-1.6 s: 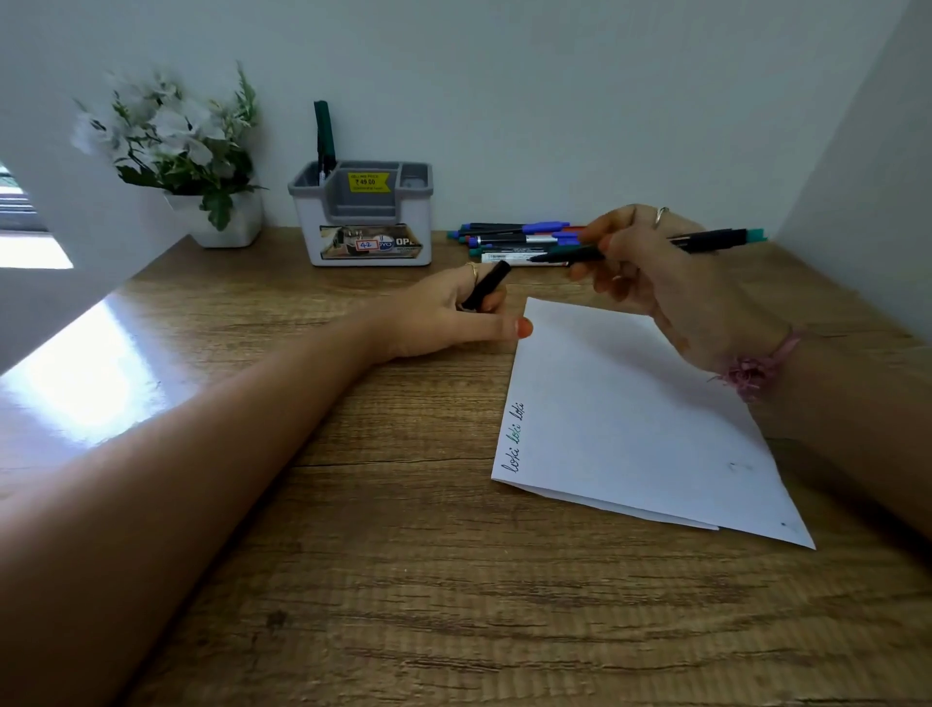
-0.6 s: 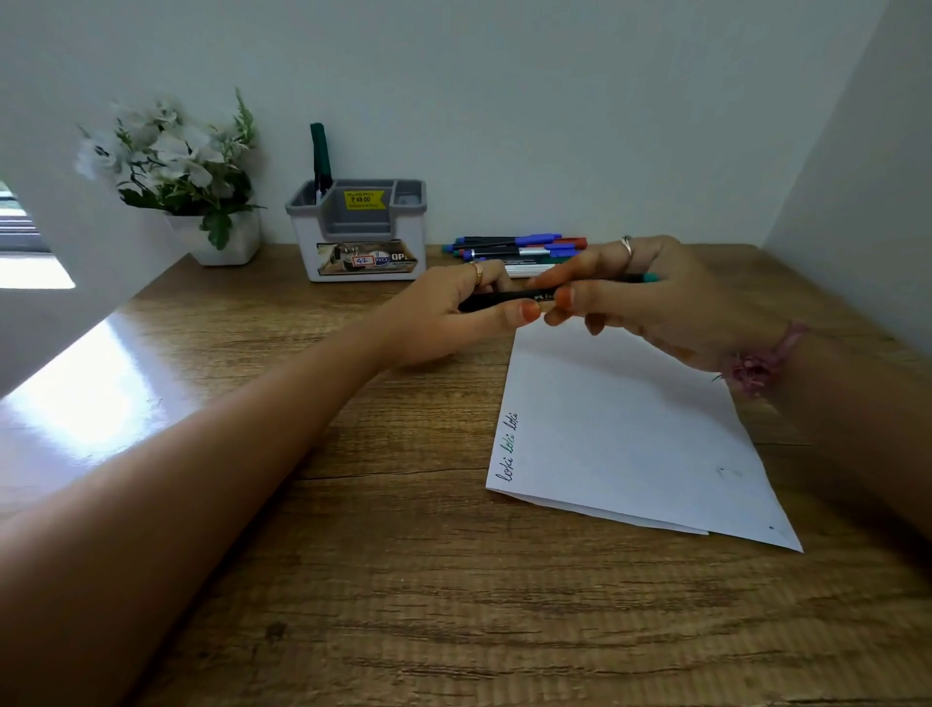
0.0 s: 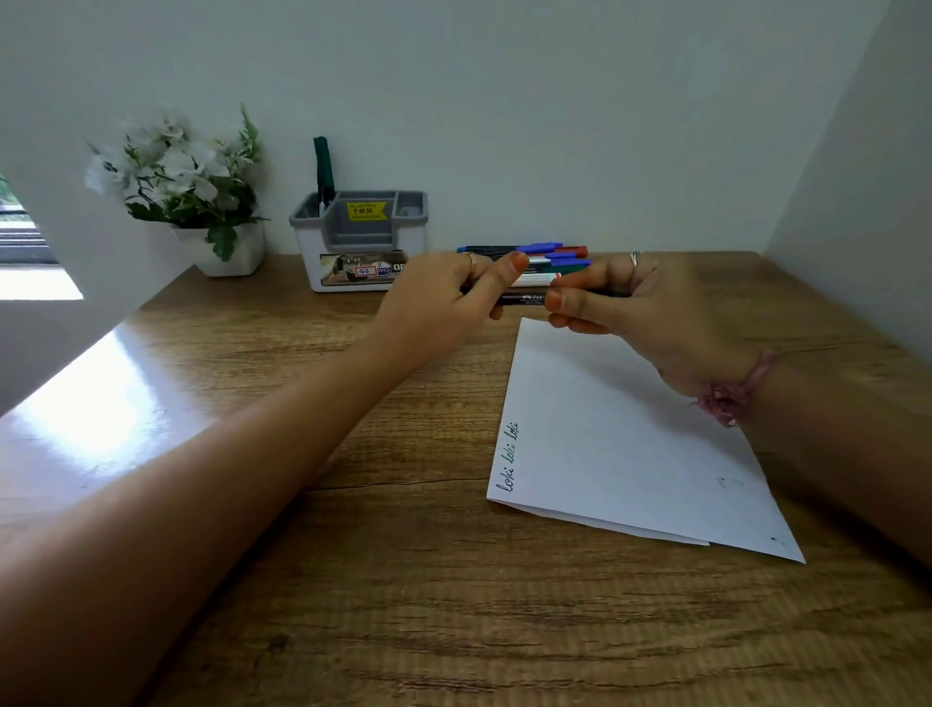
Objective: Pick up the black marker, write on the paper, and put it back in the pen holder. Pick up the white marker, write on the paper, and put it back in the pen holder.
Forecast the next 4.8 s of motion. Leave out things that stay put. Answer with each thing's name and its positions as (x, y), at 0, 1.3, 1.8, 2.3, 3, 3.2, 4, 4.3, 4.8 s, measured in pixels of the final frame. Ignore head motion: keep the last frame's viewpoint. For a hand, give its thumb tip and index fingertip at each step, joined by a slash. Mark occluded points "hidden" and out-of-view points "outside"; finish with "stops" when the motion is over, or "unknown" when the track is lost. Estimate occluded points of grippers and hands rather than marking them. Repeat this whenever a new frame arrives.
black marker: (542, 297) (290, 112) (311, 181) (312, 187) (314, 196) stops
black marker cap: hidden (258, 42) (300, 141) (301, 151) (303, 164) stops
white marker: (533, 280) (533, 280) (533, 280) (533, 280) (533, 280) (538, 283) (579, 256) (610, 270) (599, 293)
white marker's wide black cap: hidden (581, 275) (581, 275) (581, 275) (581, 275) (581, 278) (593, 312) (538, 294) (528, 309)
left hand: (514, 254)/(498, 307) (280, 68)/(254, 51) (310, 152)/(299, 164) (358, 146)/(328, 111) (521, 271)/(513, 253) (513, 277)/(503, 261) (579, 230)/(582, 187) (563, 319)/(567, 293) (565, 306)/(535, 338)
right hand: (550, 301)/(550, 289) (494, 378)/(482, 350) (491, 377)/(477, 350) (491, 379)/(477, 355) (492, 377)/(483, 353) (492, 376)/(481, 351) (554, 276)/(558, 289) (576, 239)/(552, 277) (567, 271)/(531, 287)

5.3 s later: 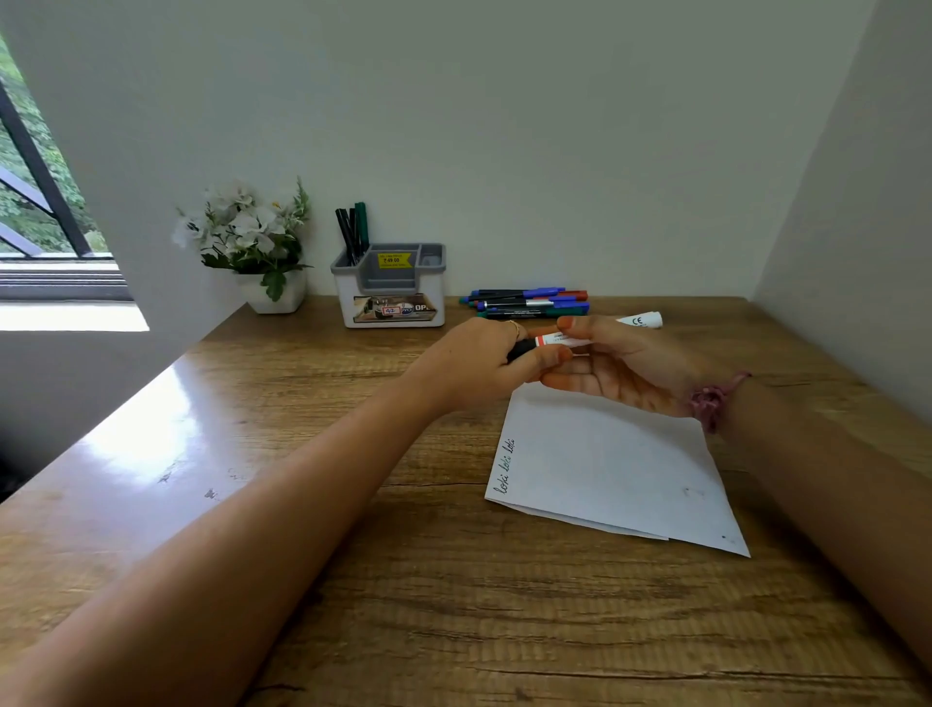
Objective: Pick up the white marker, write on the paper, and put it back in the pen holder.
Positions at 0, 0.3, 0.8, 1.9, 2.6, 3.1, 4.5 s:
white marker: (582, 335) (581, 337) (622, 319) (546, 357) (544, 365) (545, 363) (549, 356)
white marker's wide black cap: (521, 348) (520, 351) hidden (465, 380) stops
left hand: (556, 346)/(515, 366) (558, 350)/(514, 374) (500, 305)/(463, 359) (514, 406)/(529, 390) (515, 401)/(524, 388) (511, 402)/(520, 388) (515, 404)/(527, 393)
right hand: (560, 323)/(523, 337) (560, 329)/(525, 343) (602, 293)/(542, 304) (516, 388)/(520, 396) (516, 399)/(524, 403) (516, 395)/(522, 400) (518, 385)/(526, 389)

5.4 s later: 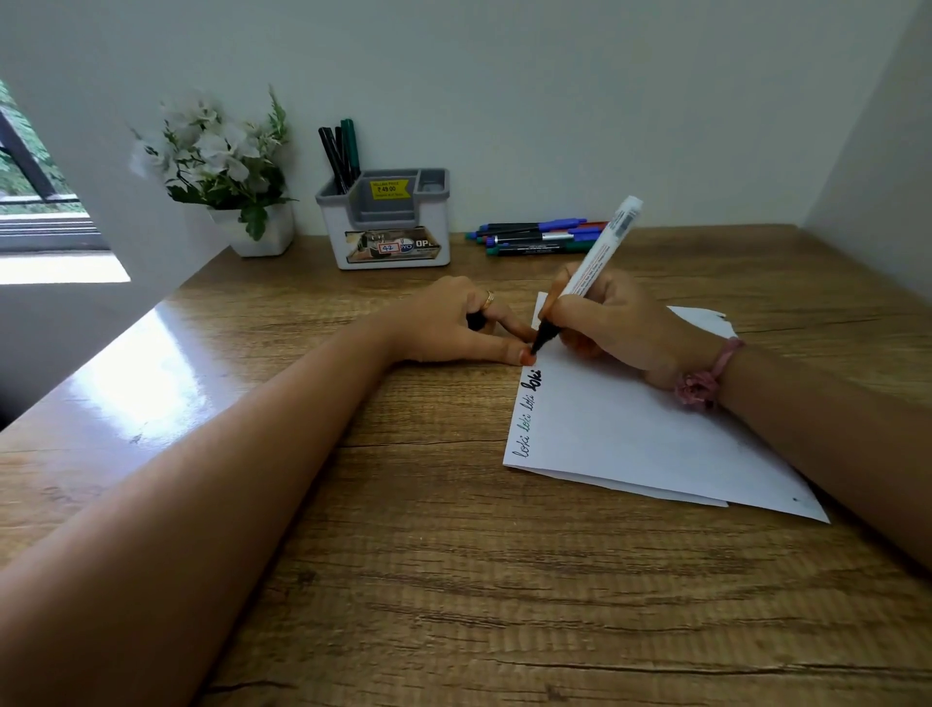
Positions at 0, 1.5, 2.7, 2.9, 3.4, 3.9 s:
white marker: (587, 274) (570, 280) (561, 257) (548, 262) (357, 94) (321, 133)
white marker's wide black cap: (475, 321) (499, 301) (509, 230) (514, 224) (305, 5) (294, 63)
left hand: (530, 349)/(544, 332) (562, 331)/(550, 266) (493, 217)/(507, 198) (498, 205)/(514, 185) (335, 35)/outside (312, 73)/(282, 42)
right hand: (539, 307)/(550, 312) (529, 285)/(547, 281) (575, 261)/(565, 265) (553, 275)/(538, 287) (523, 318)/(532, 265) (517, 333)/(519, 274)

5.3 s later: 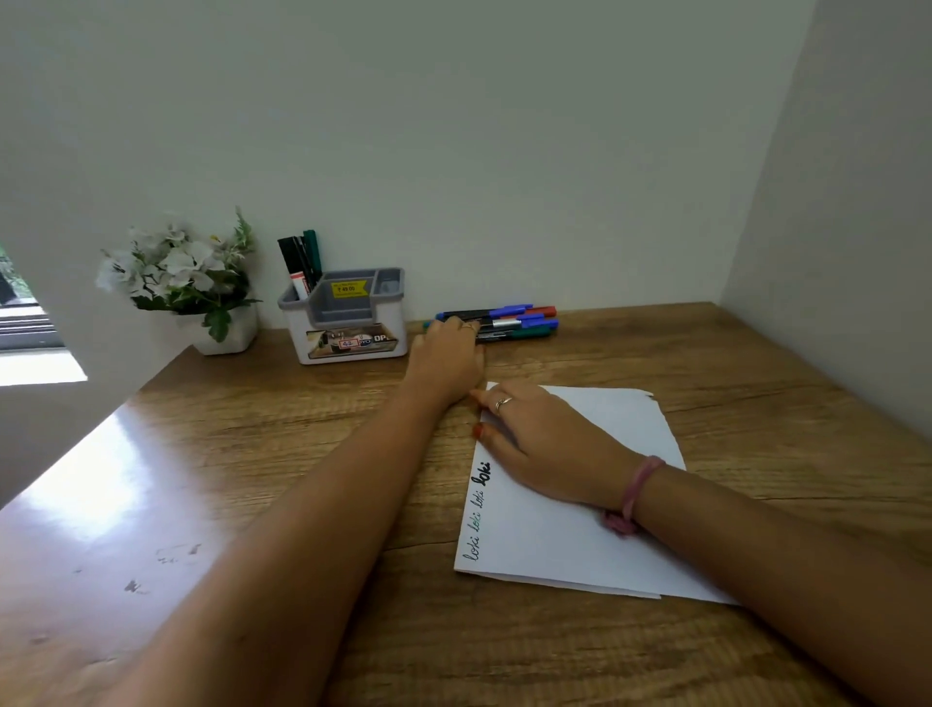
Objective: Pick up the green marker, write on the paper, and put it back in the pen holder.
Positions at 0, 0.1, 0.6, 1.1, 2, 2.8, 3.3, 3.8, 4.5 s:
green marker: (502, 335) (502, 338) (497, 345) (532, 356) (556, 383) (562, 383) (509, 386) stops
green marker cap: (536, 331) (536, 335) (529, 343) (490, 326) (498, 386) (448, 396) (448, 421) stops
left hand: (479, 338)/(472, 315) (478, 336)/(473, 316) (476, 337)/(474, 330) (520, 336)/(527, 299) (512, 385)/(498, 406) (486, 414)/(491, 394) (491, 442)/(492, 431) (486, 430)/(497, 412) (496, 439)/(506, 421)
right hand: (472, 417)/(464, 380) (474, 415)/(463, 379) (481, 417)/(471, 377) (533, 357)/(552, 378) (526, 361)/(494, 371) (525, 396)/(504, 391) (492, 416)/(484, 418) (494, 412)/(492, 414) (490, 419)/(493, 425)

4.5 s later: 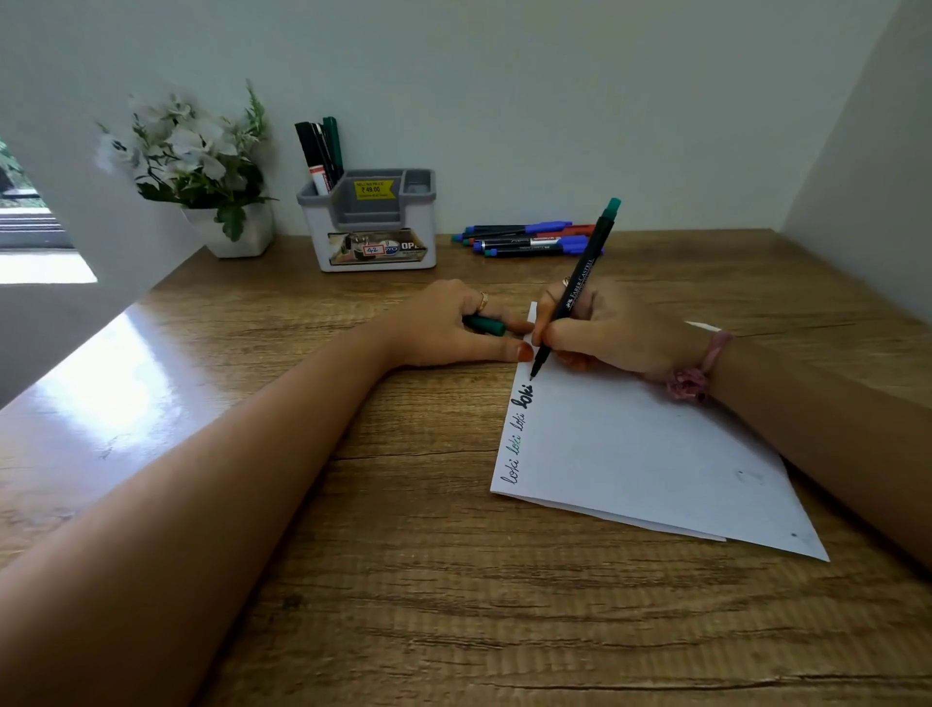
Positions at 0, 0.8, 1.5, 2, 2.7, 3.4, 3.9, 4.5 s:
green marker: (577, 286) (579, 284) (580, 279) (583, 274) (621, 232) (598, 265) (571, 258) (553, 257)
green marker cap: (486, 325) (486, 323) (486, 323) (487, 322) (486, 316) (476, 298) (475, 278) (475, 253)
left hand: (542, 350)/(550, 335) (541, 349)/(541, 333) (534, 344)/(533, 336) (526, 337)/(521, 344) (523, 333)/(539, 313) (522, 306)/(508, 319) (511, 269)/(510, 268) (501, 248)/(506, 248)
right hand: (532, 333)/(537, 337) (537, 331)/(537, 331) (537, 324)/(537, 328) (534, 318)/(543, 319) (566, 267)/(555, 279) (548, 275)/(553, 272) (561, 248)/(519, 250) (568, 263)/(572, 260)

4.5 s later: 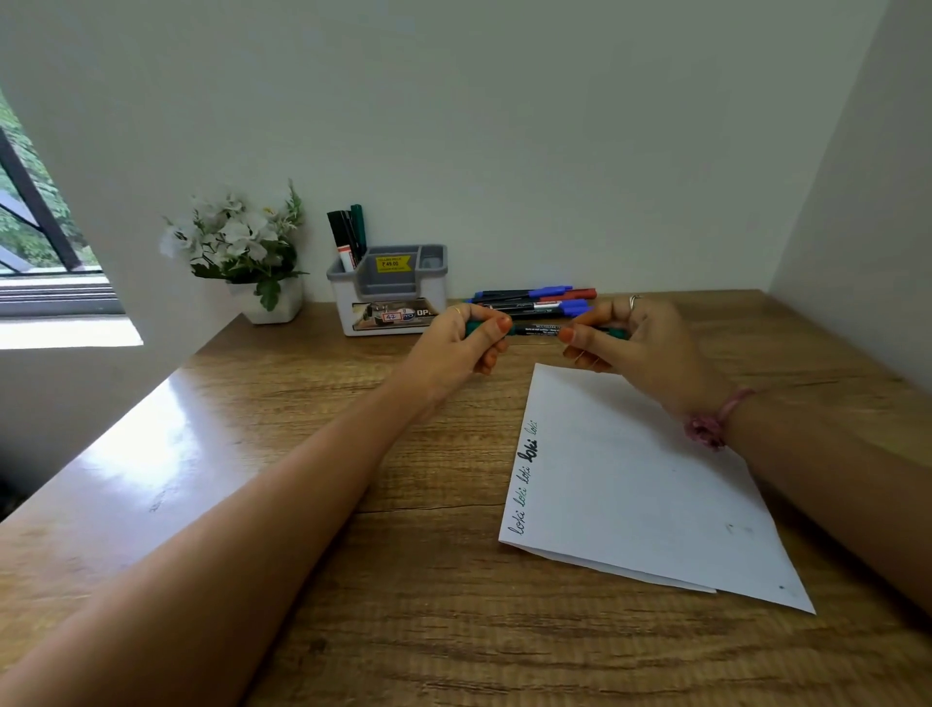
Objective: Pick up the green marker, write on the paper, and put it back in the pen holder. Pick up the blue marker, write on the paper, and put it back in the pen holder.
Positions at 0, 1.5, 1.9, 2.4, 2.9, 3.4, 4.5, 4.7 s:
green marker: (549, 329) (320, 216) (343, 249) stops
green marker cap: (481, 327) (299, 159) (332, 222) stops
blue marker: (542, 311) (542, 311) (542, 311) (542, 311) (542, 311) (543, 316) (625, 312) (615, 321)
blue marker cap: (577, 308) (577, 308) (577, 308) (577, 308) (577, 308) (577, 312) (563, 333) (549, 334)
left hand: (504, 319)/(509, 318) (314, 168)/(296, 157) (342, 232)/(320, 220) (434, 227)/(428, 202) (518, 308)/(519, 287) (517, 313)/(509, 305) (581, 338)/(579, 350) (561, 333)/(535, 368)
right hand: (564, 332)/(567, 330) (512, 391)/(509, 375) (512, 390)/(508, 373) (513, 390)/(509, 374) (514, 393)/(510, 376) (514, 390)/(510, 376) (582, 296)/(552, 318) (567, 310)/(534, 320)

